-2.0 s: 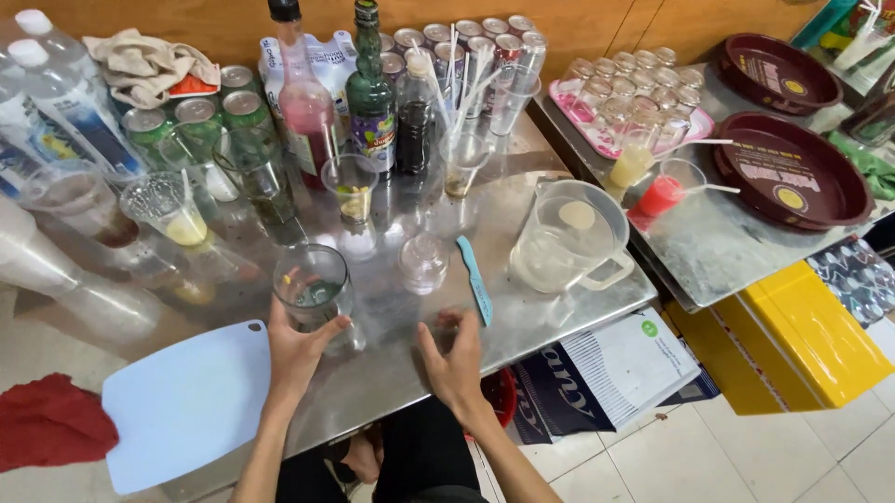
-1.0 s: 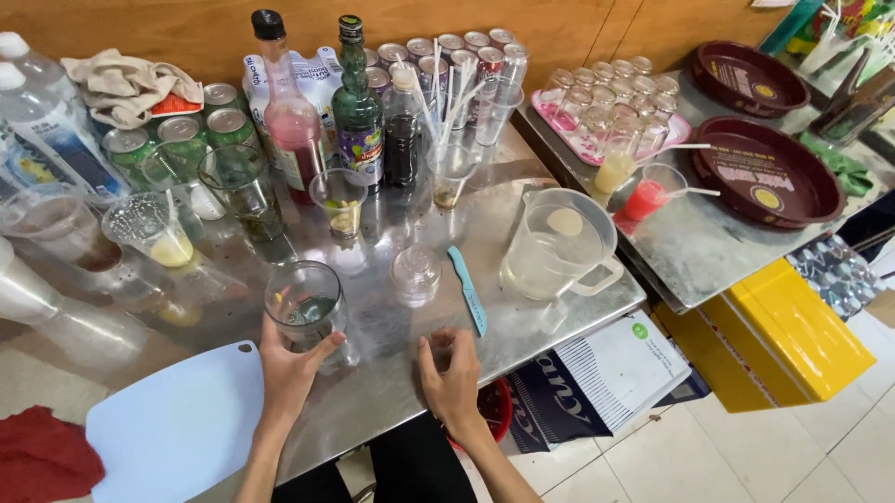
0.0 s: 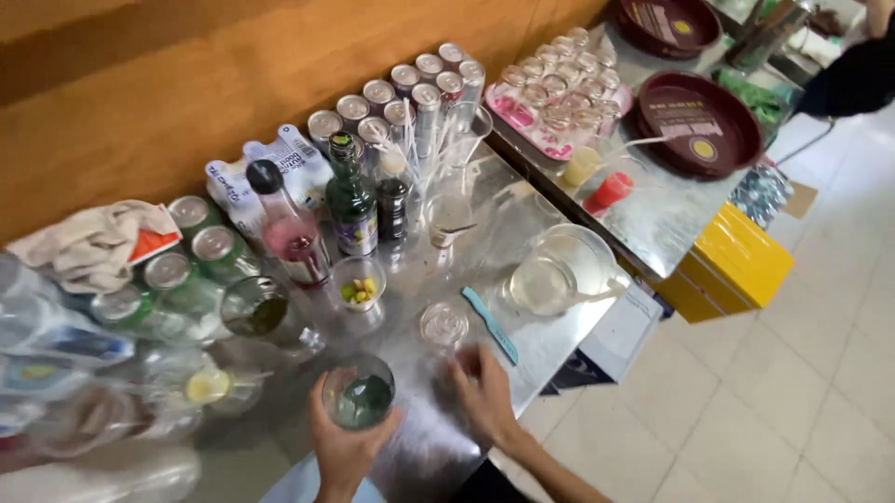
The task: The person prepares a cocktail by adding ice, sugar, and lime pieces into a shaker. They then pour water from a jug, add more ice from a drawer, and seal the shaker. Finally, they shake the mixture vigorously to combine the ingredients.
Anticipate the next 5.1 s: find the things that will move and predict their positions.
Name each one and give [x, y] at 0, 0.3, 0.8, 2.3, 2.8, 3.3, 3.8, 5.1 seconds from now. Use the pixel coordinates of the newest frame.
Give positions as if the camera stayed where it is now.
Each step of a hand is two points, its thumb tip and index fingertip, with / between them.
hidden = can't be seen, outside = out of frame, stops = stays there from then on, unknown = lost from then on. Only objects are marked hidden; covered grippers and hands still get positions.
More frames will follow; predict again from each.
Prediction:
clear cocktail shaker body: [359, 394] [308, 407] [278, 462] [882, 264] [864, 251] outside outside [827, 180]
yellow cooler lid: [744, 254] [744, 254] [744, 254] [744, 254] [744, 254] [744, 254] [744, 254] [801, 67]
left hand: [396, 409]/[331, 371] [359, 430]/[282, 376] [340, 493]/[261, 414] outside/[864, 240] outside/[850, 235] outside outside/[894, 204] [855, 183]/[805, 174]
right hand: [451, 361]/[459, 365] [443, 399]/[452, 392] [422, 495]/[431, 484] outside/[894, 336] [877, 308]/[850, 317] [859, 273]/[839, 284] [819, 234]/[813, 245] [876, 99]/[849, 118]

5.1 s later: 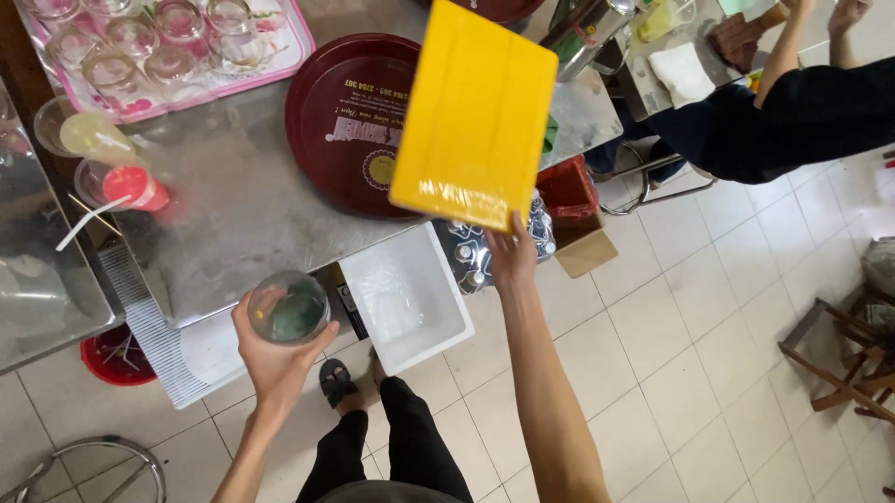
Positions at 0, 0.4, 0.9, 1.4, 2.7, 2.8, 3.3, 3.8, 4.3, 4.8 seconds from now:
clear cocktail shaker body: [289, 309] [294, 311] [302, 292] [332, 311] [388, 307] [392, 306] [369, 305] [332, 342] [360, 326] [353, 322]
yellow cooler lid: [474, 115] [430, 125] stops
clear plastic scoop cup: hidden hidden hidden hidden [420, 275] [420, 275] [429, 269] [397, 287] [403, 285] [397, 299]
left hand: [339, 324]/[263, 290] [338, 322]/[264, 290] [342, 297]/[274, 279] [368, 316]/[308, 294] [396, 326]/[379, 284] [401, 325]/[383, 282] [390, 324]/[356, 286] [359, 353]/[314, 324] [384, 341]/[344, 308] [378, 335]/[338, 304]
right hand: [518, 204]/[513, 212] [489, 205]/[487, 218] [408, 339]/[382, 296] [393, 287]/[392, 252] [410, 310]/[434, 249] [408, 315]/[425, 256] [410, 295]/[443, 248] [383, 313]/[387, 270] [413, 283]/[416, 266] [387, 318]/[400, 281]

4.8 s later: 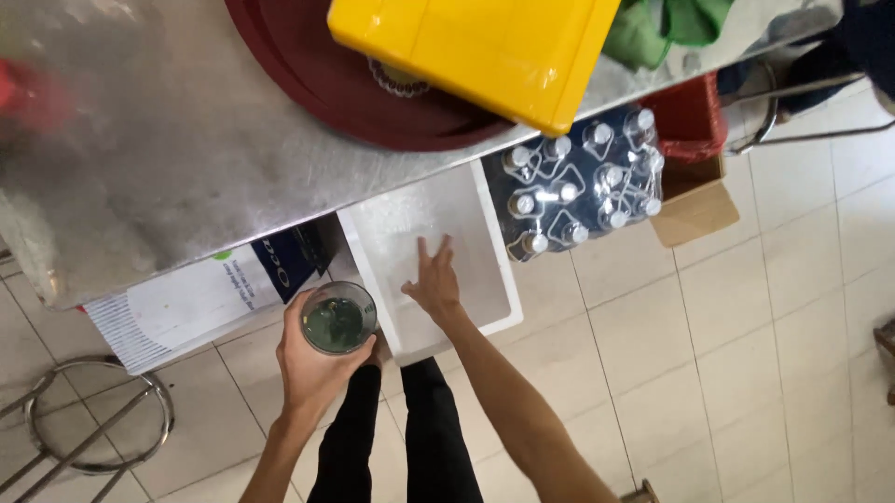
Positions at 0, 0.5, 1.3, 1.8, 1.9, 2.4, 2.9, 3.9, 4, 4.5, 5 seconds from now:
clear cocktail shaker body: [337, 319] [338, 313] [424, 311] [376, 306] [352, 304] [322, 354] [321, 356] [287, 432] [284, 451] outside outside
yellow cooler lid: [475, 31] [475, 31] [475, 31] [475, 31] [475, 31] outside [575, 397] [418, 264] [423, 264] [432, 248] [432, 248]
clear plastic scoop cup: [417, 260] [424, 281] [473, 293] [457, 297] [454, 284] [447, 302] hidden hidden hidden hidden hidden
left hand: [375, 340]/[315, 288] [370, 334]/[314, 281] [444, 343]/[419, 264] [416, 333]/[346, 269] [400, 334]/[326, 272] [373, 375]/[290, 328] [381, 376]/[278, 327] [350, 439]/[252, 409] [349, 455]/[249, 427] outside outside
right hand: [401, 285]/[422, 237] [417, 299]/[436, 255] [445, 339]/[480, 272] [416, 323]/[486, 249] [428, 284]/[503, 233] [590, 58]/[571, 79] [685, 439]/[650, 437] [503, 321]/[519, 332] [511, 318]/[526, 330] [493, 373]/[489, 398] outside

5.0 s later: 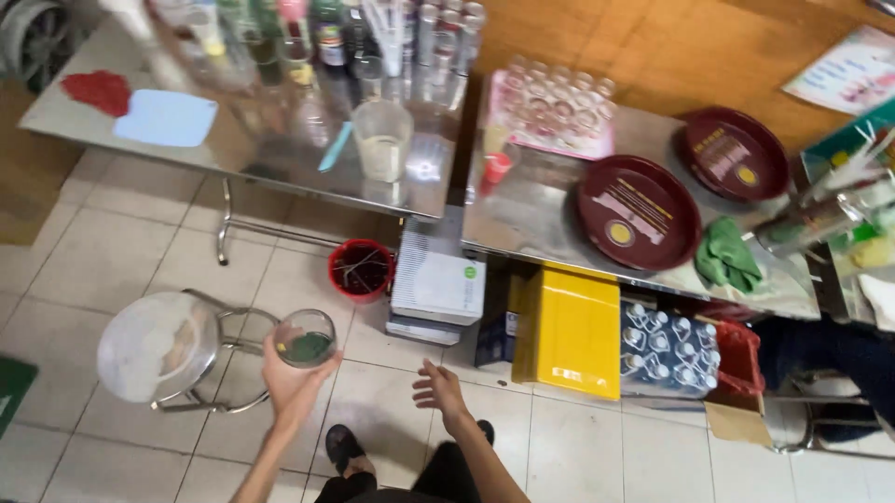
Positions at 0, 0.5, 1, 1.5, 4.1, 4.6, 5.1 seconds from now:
clear cocktail shaker body: [305, 340] [137, 283] [183, 120] [220, 82] [242, 113] [234, 94] [222, 86]
left hand: [341, 355]/[291, 324] [181, 288]/[113, 268] [210, 130]/[173, 110] [237, 90]/[214, 68] [252, 122]/[241, 98] [244, 109]/[223, 80] [233, 106]/[214, 74]
right hand: [425, 360]/[417, 374] [317, 298]/[316, 310] [273, 137]/[264, 159] [251, 137]/[245, 152] unknown

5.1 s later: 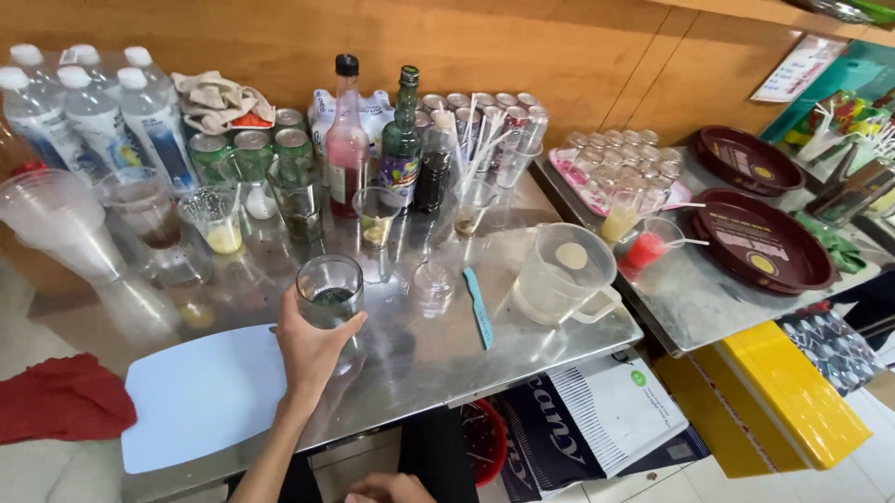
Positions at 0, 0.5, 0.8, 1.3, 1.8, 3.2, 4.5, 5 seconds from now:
clear cocktail shaker body: [330, 295] [333, 295] [333, 294] [332, 291] [333, 291] [358, 297] [330, 305] [343, 301]
clear domed shaker strainer lid: [432, 288] [432, 288] [432, 288] [432, 281] [423, 280] [376, 283] [332, 292] [347, 295]
small clear shaker cap: hidden hidden hidden hidden hidden hidden [418, 238] [361, 249]
left hand: [366, 319]/[305, 280] [376, 311]/[306, 268] [372, 313]/[310, 269] [361, 313]/[313, 261] [367, 310]/[313, 264] [376, 321]/[364, 266] [363, 315]/[314, 258] [377, 312]/[333, 258]
right hand: [346, 501]/[346, 488] [400, 334]/[401, 326] [390, 348]/[401, 319] [410, 295]/[437, 250] [403, 291]/[423, 246] [357, 284]/[370, 241] [389, 239]/[404, 220] [355, 262]/[358, 238]

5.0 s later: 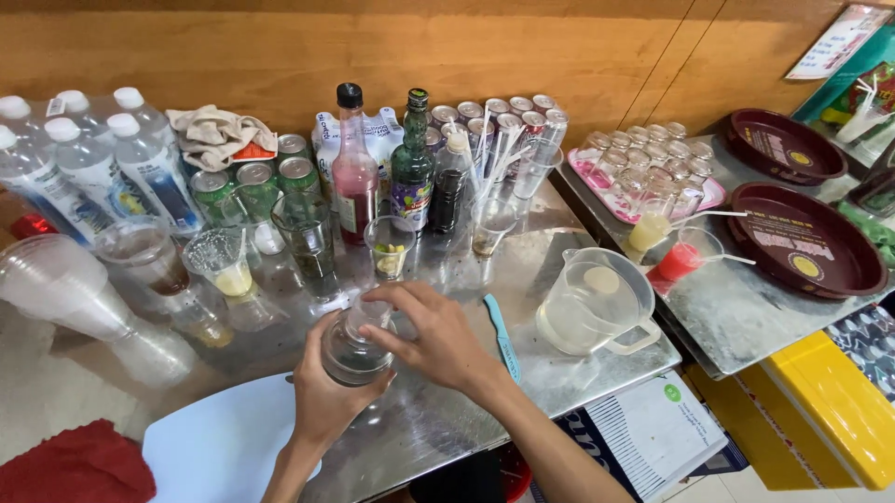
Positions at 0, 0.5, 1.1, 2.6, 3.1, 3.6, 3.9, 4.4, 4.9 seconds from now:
clear cocktail shaker body: [354, 361] [348, 361] [348, 368] [371, 349] [394, 317] [425, 273] [368, 347] [401, 329] [415, 330]
clear domed shaker strainer lid: [358, 342] [354, 341] [353, 347] [416, 271] [454, 246] [490, 200] [404, 269] [442, 254] [461, 262]
small clear shaker cap: [369, 316] [362, 317] [357, 323] [435, 230] [489, 217] [524, 169] [415, 238] [457, 219] [481, 228]
left hand: [391, 370]/[340, 313] [384, 373]/[334, 315] [379, 394]/[318, 309] [276, 373]/[280, 380] [285, 388]/[287, 392] [286, 387]/[293, 390] [294, 388]/[296, 394] [295, 390]/[302, 395] [288, 385]/[296, 394]
right hand: [364, 332]/[366, 302] [351, 339]/[360, 304] [338, 396]/[399, 299] [387, 310]/[454, 251] [432, 277]/[458, 255] [477, 231]/[478, 213] [373, 320]/[441, 251] [412, 296]/[474, 239] [441, 287]/[488, 249]

